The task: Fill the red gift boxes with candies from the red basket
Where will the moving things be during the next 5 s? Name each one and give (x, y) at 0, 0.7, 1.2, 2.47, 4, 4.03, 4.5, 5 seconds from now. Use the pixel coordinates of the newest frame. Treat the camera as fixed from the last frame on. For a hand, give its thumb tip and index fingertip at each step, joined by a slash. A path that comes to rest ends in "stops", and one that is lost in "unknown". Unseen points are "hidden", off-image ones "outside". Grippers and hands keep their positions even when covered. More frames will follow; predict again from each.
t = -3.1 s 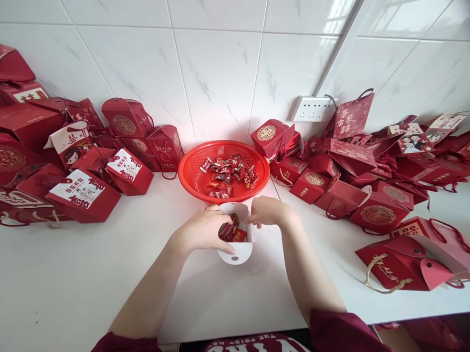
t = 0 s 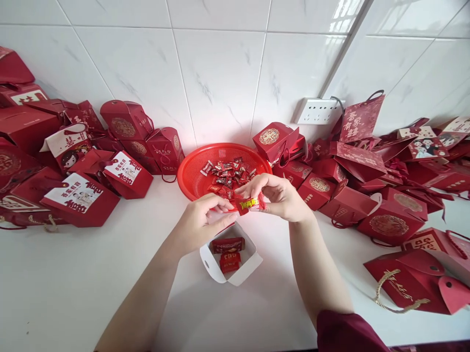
small red gift box with white interior: (230, 253) (230, 253) (230, 253) (232, 255) (231, 238) stops
red candy with yellow label: (250, 203) (226, 204) hidden hidden hidden hidden hidden hidden
left hand: (233, 214)/(231, 215) (222, 211)/(219, 219) (218, 208)/(219, 209) (228, 223)/(211, 237) (223, 222)/(216, 231) (223, 223)/(215, 231) (208, 201)/(210, 203) (213, 203)/(209, 210)
right hand: (252, 208)/(253, 199) (228, 215)/(226, 207) (255, 183)/(242, 172) (260, 187)/(254, 187) (328, 189)/(336, 170) (328, 189)/(336, 170) (248, 178)/(246, 176) (238, 185)/(239, 181)

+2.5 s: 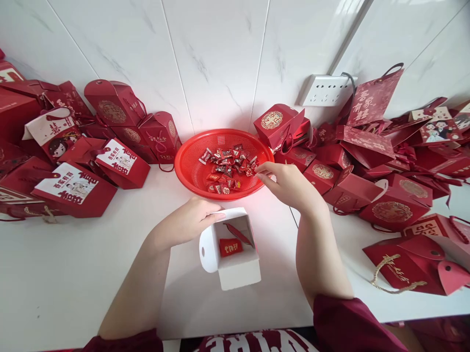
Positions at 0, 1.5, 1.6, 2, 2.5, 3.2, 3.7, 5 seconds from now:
small red gift box with white interior: (231, 244) (231, 227) stops
left hand: (227, 213)/(210, 226) (222, 212)/(215, 220) (222, 212)/(214, 220) (206, 190)/(209, 192) (211, 192)/(208, 199) stops
right hand: (261, 174)/(254, 174) (332, 175)/(342, 156) (332, 175)/(342, 156) (247, 166)/(246, 163) (237, 173)/(239, 170) (250, 163)/(240, 159) (220, 181)/(221, 177) (226, 197)/(228, 196)

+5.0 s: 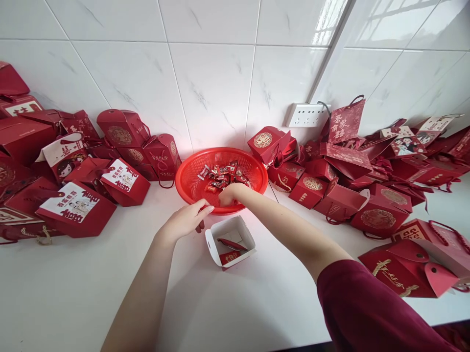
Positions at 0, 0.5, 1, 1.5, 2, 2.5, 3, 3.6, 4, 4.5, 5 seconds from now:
small red gift box with white interior: (231, 242) (231, 242) (231, 242) (231, 242) (231, 242) (231, 242) (239, 248) (232, 237) stops
bright red-orange wrapped candy: hidden hidden hidden (241, 185) (238, 191) (240, 184) (242, 187) (228, 185) hidden hidden hidden
left hand: (213, 207)/(210, 215) (212, 208)/(207, 215) (212, 208)/(208, 216) (213, 208)/(209, 216) (214, 207)/(209, 216) (215, 207)/(212, 215) (224, 232)/(210, 241) (220, 216)/(213, 221) (217, 221)/(225, 208) (215, 222)/(222, 211) (214, 220)/(221, 210)

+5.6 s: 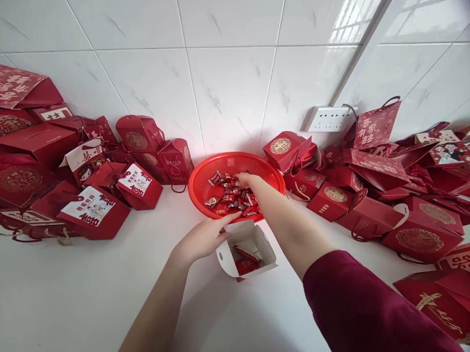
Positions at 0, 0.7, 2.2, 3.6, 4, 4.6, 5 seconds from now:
red hexagonal gift box with gold emblem: (285, 151) (285, 151) (285, 151) (337, 149) (344, 151) stops
left hand: (228, 232)/(241, 215) (236, 230)/(244, 212) (237, 229)/(241, 213) stops
right hand: (235, 186)/(235, 182) (233, 214)/(224, 203) (368, 154)/(358, 157) (320, 144)/(321, 139) unknown

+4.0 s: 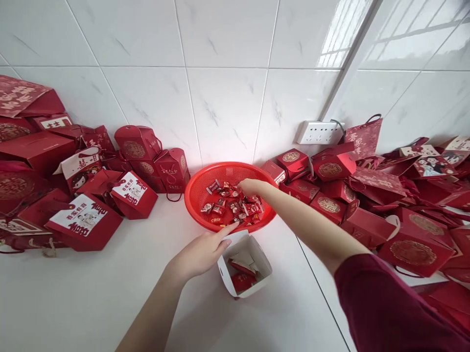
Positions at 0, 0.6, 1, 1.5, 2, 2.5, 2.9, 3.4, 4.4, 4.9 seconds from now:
small red gift box with white interior: (244, 265) (244, 266) (244, 265) (244, 266) (237, 279) (246, 286) (245, 292) (240, 287) (250, 283) (245, 279)
dark red wrapped candy: hidden hidden hidden (217, 185) (272, 216) (268, 247) hidden hidden hidden hidden
left hand: (231, 238)/(234, 224) (231, 237)/(235, 226) (231, 238)/(236, 226) (230, 238)/(236, 225) (225, 243)/(225, 259) (231, 257)/(218, 274) (235, 258)/(221, 273) (226, 264)/(212, 278) (237, 277)/(244, 262) (253, 301)/(250, 274)

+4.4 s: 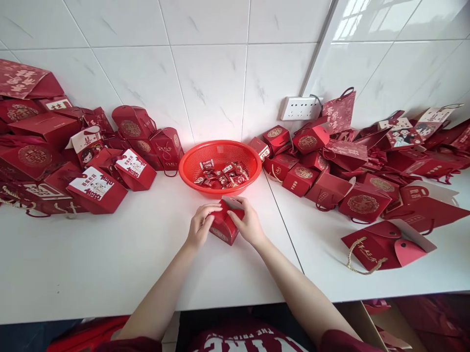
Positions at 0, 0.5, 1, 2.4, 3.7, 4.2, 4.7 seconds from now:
small red gift box with white interior: (225, 223) (222, 222) (191, 227) (155, 125) (164, 125) (161, 122) (159, 114)
left hand: (214, 218)/(222, 211) (227, 235)/(225, 219) (188, 237)/(183, 215) (171, 139)/(149, 131) (169, 131)/(156, 117) (166, 126)/(153, 115) (167, 122)/(137, 97)
right hand: (229, 212)/(230, 200) (230, 220)/(224, 212) (224, 232)/(218, 216) (228, 226)/(219, 213) (227, 228)/(218, 218) stops

